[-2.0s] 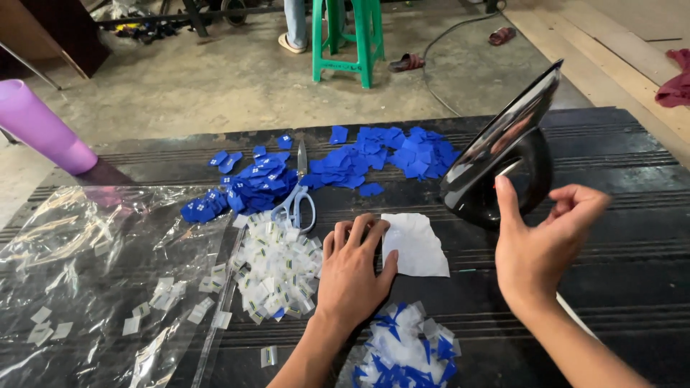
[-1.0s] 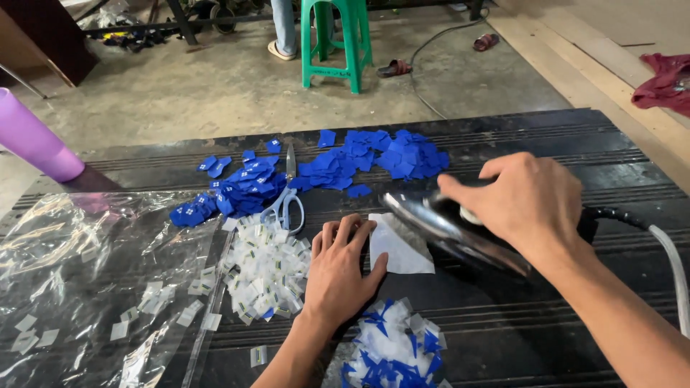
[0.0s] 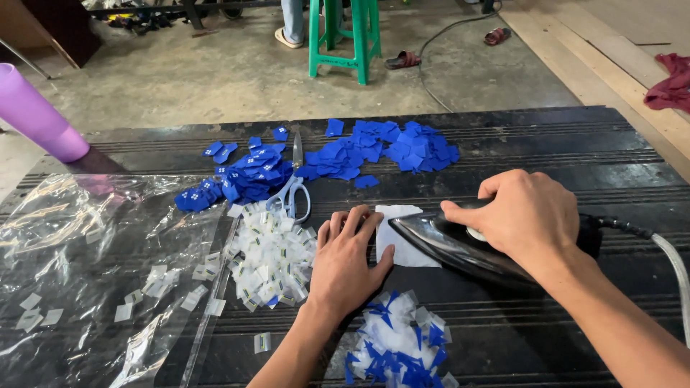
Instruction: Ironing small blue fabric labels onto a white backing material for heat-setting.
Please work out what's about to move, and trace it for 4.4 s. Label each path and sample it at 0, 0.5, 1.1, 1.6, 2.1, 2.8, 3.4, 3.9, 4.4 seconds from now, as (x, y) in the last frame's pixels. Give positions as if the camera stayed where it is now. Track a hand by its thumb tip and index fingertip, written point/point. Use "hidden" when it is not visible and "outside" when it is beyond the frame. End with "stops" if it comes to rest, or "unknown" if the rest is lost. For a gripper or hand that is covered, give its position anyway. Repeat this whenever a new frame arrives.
black clothes iron: (487, 241) (488, 245) (492, 243) (487, 239) (491, 206) (503, 135) (496, 141) stops
white pressing cloth: (404, 236) (404, 236) (404, 236) (404, 236) (404, 236) (405, 231) (396, 216) (390, 202) (356, 219)
left hand: (392, 248)/(381, 219) (392, 246)/(381, 218) (393, 247)/(382, 219) (393, 247)/(381, 220) (392, 246)/(382, 219) (409, 267)/(397, 241) (384, 232)/(386, 234) (376, 220)/(379, 214) (373, 223)/(356, 224)
right hand: (441, 204)/(479, 207) (441, 204)/(479, 203) (444, 205)/(484, 209) (444, 207)/(480, 204) (463, 161)/(493, 167) (553, 127)/(531, 148) (527, 190)/(521, 189) (396, 243)/(391, 234) (402, 243)/(395, 234)

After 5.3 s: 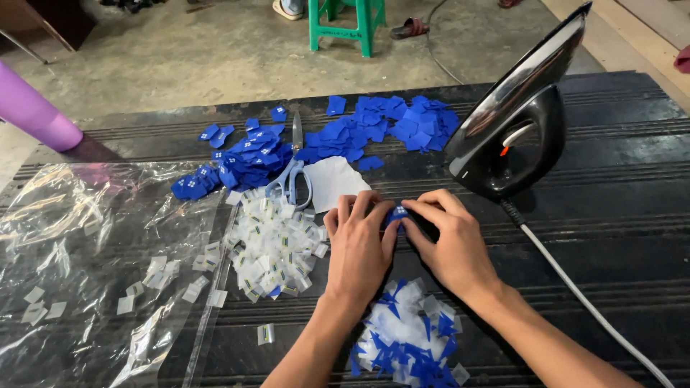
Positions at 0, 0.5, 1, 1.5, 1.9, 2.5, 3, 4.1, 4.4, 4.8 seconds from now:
small clear backing film: hidden hidden hidden hidden hidden hidden (405, 207) (416, 297) (413, 296) hidden
left hand: (397, 225)/(393, 209) (400, 225)/(398, 212) (397, 221)/(391, 191) (395, 222)/(380, 182) (396, 222)/(368, 181) (392, 223)/(367, 181) (397, 222)/(371, 182) (391, 218)/(358, 182) stops
right hand: (404, 220)/(403, 205) (404, 220)/(402, 205) (407, 219)/(405, 207) (404, 219)/(402, 205) (406, 217)/(408, 212) (404, 215)/(406, 212) (409, 210)/(407, 210) (422, 300)/(418, 294) (411, 304)/(414, 291) (415, 211)/(415, 198)

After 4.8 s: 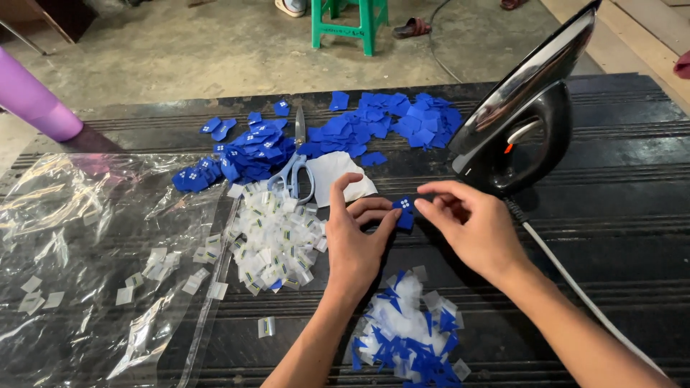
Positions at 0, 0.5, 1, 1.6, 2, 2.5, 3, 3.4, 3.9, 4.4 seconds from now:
small blue fabric label: (403, 212) (403, 217) (404, 217) (404, 216) (309, 145) hidden hidden hidden hidden hidden
small blue fabric label: (373, 158) (373, 158) (373, 158) (373, 158) (373, 158) (373, 158) (373, 159) (400, 207) (394, 209) (393, 207)
left hand: (397, 214)/(363, 179) (398, 218)/(365, 179) (400, 217)/(367, 179) (398, 215)/(366, 177) (301, 151)/(267, 128) (265, 141)/(227, 115) (366, 208)/(367, 188) (363, 211)/(370, 192) (372, 215)/(374, 187) (373, 218)/(379, 196)
right hand: (418, 207)/(418, 193) (409, 209)/(409, 206) (408, 212)/(412, 212) (407, 211)/(410, 215) (410, 203)/(407, 213) (407, 209)/(408, 221) (385, 179)/(377, 166) (411, 220)/(399, 208) (395, 220)/(396, 200) (396, 220)/(397, 199)

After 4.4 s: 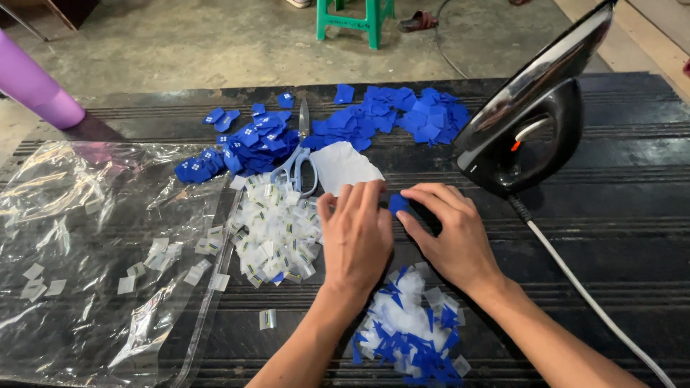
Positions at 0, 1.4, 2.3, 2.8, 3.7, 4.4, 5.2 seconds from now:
left hand: (377, 214)/(384, 192) (312, 184)/(309, 165) (402, 211)/(381, 163) (402, 210)/(389, 171) (391, 201)/(389, 187) (390, 214)/(392, 209) (392, 214)/(393, 206)
right hand: (400, 217)/(401, 195) (402, 212)/(400, 201) (409, 204)/(408, 193) (412, 210)/(410, 190) (417, 204)/(418, 196) (405, 200)/(399, 199) (403, 201)/(397, 185)

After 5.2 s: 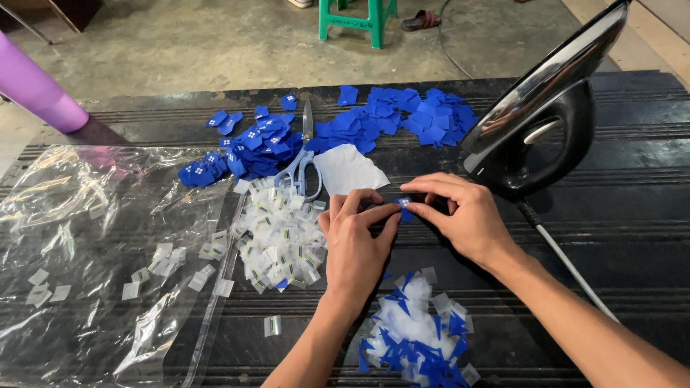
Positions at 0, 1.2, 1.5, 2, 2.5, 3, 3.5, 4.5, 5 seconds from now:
left hand: (397, 218)/(399, 210) (397, 219)/(399, 209) (397, 219)/(401, 209) (397, 219)/(399, 208) (397, 219)/(399, 208) (396, 218)/(399, 208) (396, 219)/(400, 210) (397, 216)/(399, 208) (367, 192)/(376, 169)
right hand: (409, 205)/(402, 189) (410, 205)/(403, 194) (410, 205)/(405, 191) (409, 204)/(404, 188) (409, 205)/(404, 186) (408, 205)/(404, 186) (409, 206)/(404, 187) (415, 189)/(410, 180) (417, 187)/(412, 180)

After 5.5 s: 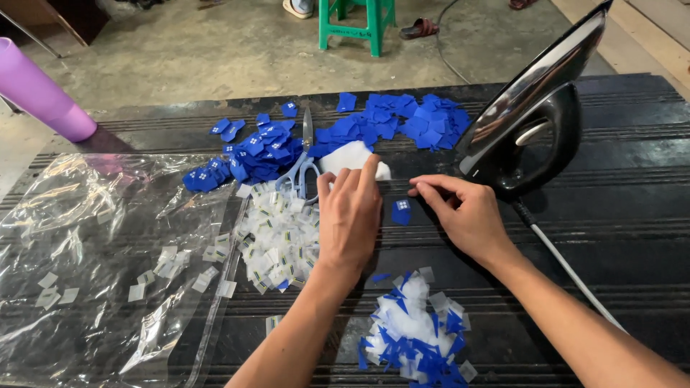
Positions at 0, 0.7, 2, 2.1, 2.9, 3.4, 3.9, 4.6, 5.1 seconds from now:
black clothes iron: (529, 113) (529, 113) (529, 113) (529, 113) (529, 113) (528, 115) (508, 165) (508, 224) (505, 221)
white pressing cloth: (354, 163) (419, 197) (418, 221) stops
left hand: (370, 183)/(376, 160) (402, 214)/(400, 186) (407, 228)/(392, 205) (405, 225)/(393, 202) (403, 228)/(393, 202) (407, 227)/(394, 203) stops
right hand: (419, 184)/(411, 182) (416, 191)/(416, 189) (415, 221)/(419, 207) (416, 221)/(419, 207) (456, 189)/(456, 185) (544, 141)/(555, 150) (497, 122)/(526, 153) (463, 202)/(505, 185) (457, 194)/(498, 191)

